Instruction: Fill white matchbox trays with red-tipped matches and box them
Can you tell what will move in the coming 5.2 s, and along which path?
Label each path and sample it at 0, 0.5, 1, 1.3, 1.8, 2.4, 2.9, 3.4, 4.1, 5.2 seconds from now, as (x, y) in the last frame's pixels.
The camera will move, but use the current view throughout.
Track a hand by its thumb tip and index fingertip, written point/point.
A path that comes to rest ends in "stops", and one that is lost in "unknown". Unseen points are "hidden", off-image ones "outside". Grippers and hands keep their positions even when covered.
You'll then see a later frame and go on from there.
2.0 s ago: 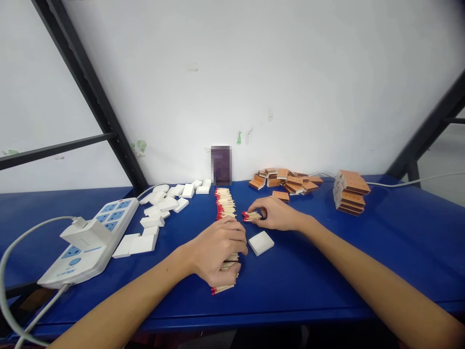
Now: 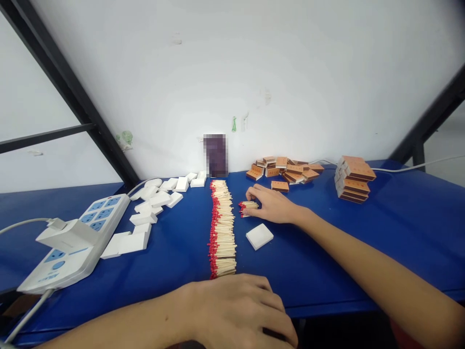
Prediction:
white matchbox tray: (259, 236) (259, 236) (259, 236) (259, 236) (259, 234) (261, 236) (264, 242) stops
left hand: outside (275, 316)/(286, 309) (279, 324)/(284, 314) (276, 309)/(278, 297) (276, 300)/(279, 278) (274, 293)/(274, 272) (276, 298)/(280, 279) (277, 299)/(281, 281) (277, 301)/(281, 284) (277, 302)/(279, 284)

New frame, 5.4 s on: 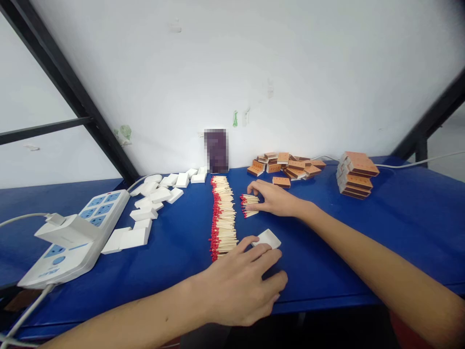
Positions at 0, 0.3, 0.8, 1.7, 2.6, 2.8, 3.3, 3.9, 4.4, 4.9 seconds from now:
right hand: (246, 206)/(250, 196) (246, 206)/(250, 197) (248, 202)/(250, 197) (246, 203)/(250, 197) (245, 206)/(249, 197) (245, 205)/(249, 197) (246, 200)/(249, 196) (247, 201)/(249, 196) (249, 198)/(250, 194) (254, 206)/(249, 213)

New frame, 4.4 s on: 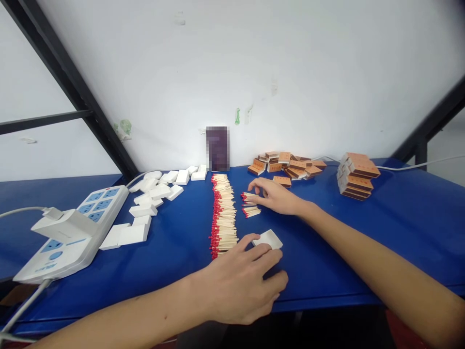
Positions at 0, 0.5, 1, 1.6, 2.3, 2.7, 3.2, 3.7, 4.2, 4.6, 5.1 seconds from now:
white matchbox tray: (269, 239) (269, 239) (266, 238) (261, 233) (259, 231) stops
few red-tipped matches: (252, 211) (251, 212) (251, 211) (252, 212) (255, 212) (257, 211) (257, 211) (263, 205) (265, 199) (257, 226) (257, 233)
left hand: (279, 295)/(281, 279) (279, 294)/(281, 278) (279, 291)/(281, 271) (276, 280)/(273, 263) (275, 278)/(270, 261) (274, 276)/(269, 260) (277, 280)/(273, 263) (281, 297)/(275, 283) (279, 308)/(276, 291) (280, 304)/(273, 289) (281, 299)/(275, 283)
right hand: (249, 197)/(250, 193) (255, 205)/(249, 211) (253, 214)/(252, 216) (251, 214)/(251, 216) (261, 214)/(257, 217) (262, 218)/(264, 217) (265, 216)/(262, 217) (269, 211)/(268, 211) (268, 207)/(268, 206) (262, 233)/(260, 232) (266, 211)/(253, 211)

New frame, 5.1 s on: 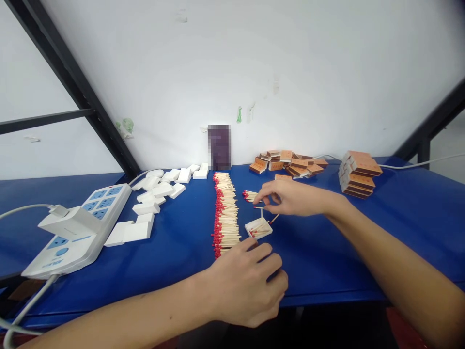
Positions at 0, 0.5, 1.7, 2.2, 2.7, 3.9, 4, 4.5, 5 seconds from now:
white matchbox tray: (259, 228) (256, 225) (261, 225) (260, 225) (254, 227) (253, 226) (253, 226) (254, 227) (259, 203)
few red-tipped matches: (259, 231) (256, 226) hidden hidden (253, 227) (255, 228) (255, 229) (258, 217) (260, 206)
left hand: (283, 294)/(278, 279) (277, 277)/(270, 260) (275, 266)/(269, 228) (274, 263)/(263, 229) (286, 297)/(268, 294) (279, 285)/(278, 259) (279, 284)/(278, 260) (278, 278)/(273, 262) (272, 307)/(262, 306)
right hand: (268, 209)/(255, 208) (265, 218)/(263, 221) (272, 212)/(273, 214) (271, 220)/(271, 220) (263, 226)/(259, 226) (263, 224)/(256, 228) (263, 224)/(257, 227) (267, 231)/(249, 223) (267, 215)/(266, 200)

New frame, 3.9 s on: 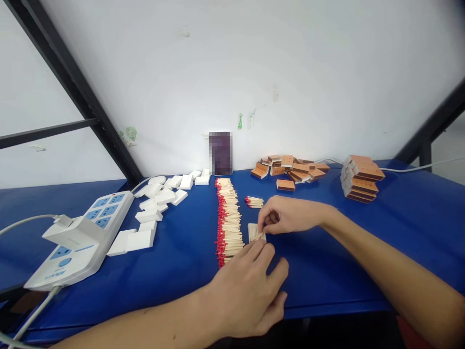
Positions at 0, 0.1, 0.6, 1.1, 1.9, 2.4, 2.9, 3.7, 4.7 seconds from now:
white matchbox tray: (256, 233) (256, 233) (258, 234) (262, 209) (268, 230) stops
few red-tipped matches: (259, 236) (259, 236) (261, 223) (263, 213) hidden hidden (265, 233) stops
left hand: (286, 295)/(283, 268) (286, 295)/(283, 268) (284, 288)/(279, 271) (279, 319)/(269, 318) (273, 266)/(272, 256) (277, 274)/(275, 255) (258, 328)/(240, 300) (263, 320)/(257, 298) (311, 326)/(314, 278)
right hand: (267, 231)/(260, 236) (267, 232)/(261, 234) (271, 238)/(253, 230) (270, 222)/(269, 206) (264, 202)/(263, 202) (260, 207)/(258, 209) (259, 207)/(257, 208) (259, 207)/(257, 209) (260, 205)/(258, 205)

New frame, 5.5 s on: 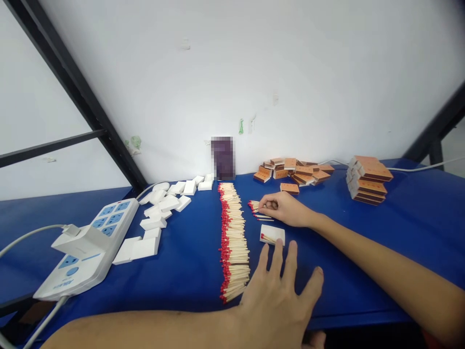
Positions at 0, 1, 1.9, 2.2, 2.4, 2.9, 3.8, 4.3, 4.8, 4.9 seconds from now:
white matchbox tray: (272, 235) (276, 241) stops
few red-tipped matches: (270, 239) (276, 248) stops
left hand: (322, 337)/(321, 266) (323, 335)/(326, 274) (321, 335)/(321, 275) stops
right hand: (257, 210)/(260, 214) (260, 209)/(265, 213) (263, 216)/(268, 220) (264, 217)/(270, 222) (267, 213)/(266, 217) (261, 211)/(263, 214) (265, 212)/(267, 215) (263, 209)/(262, 212) stops

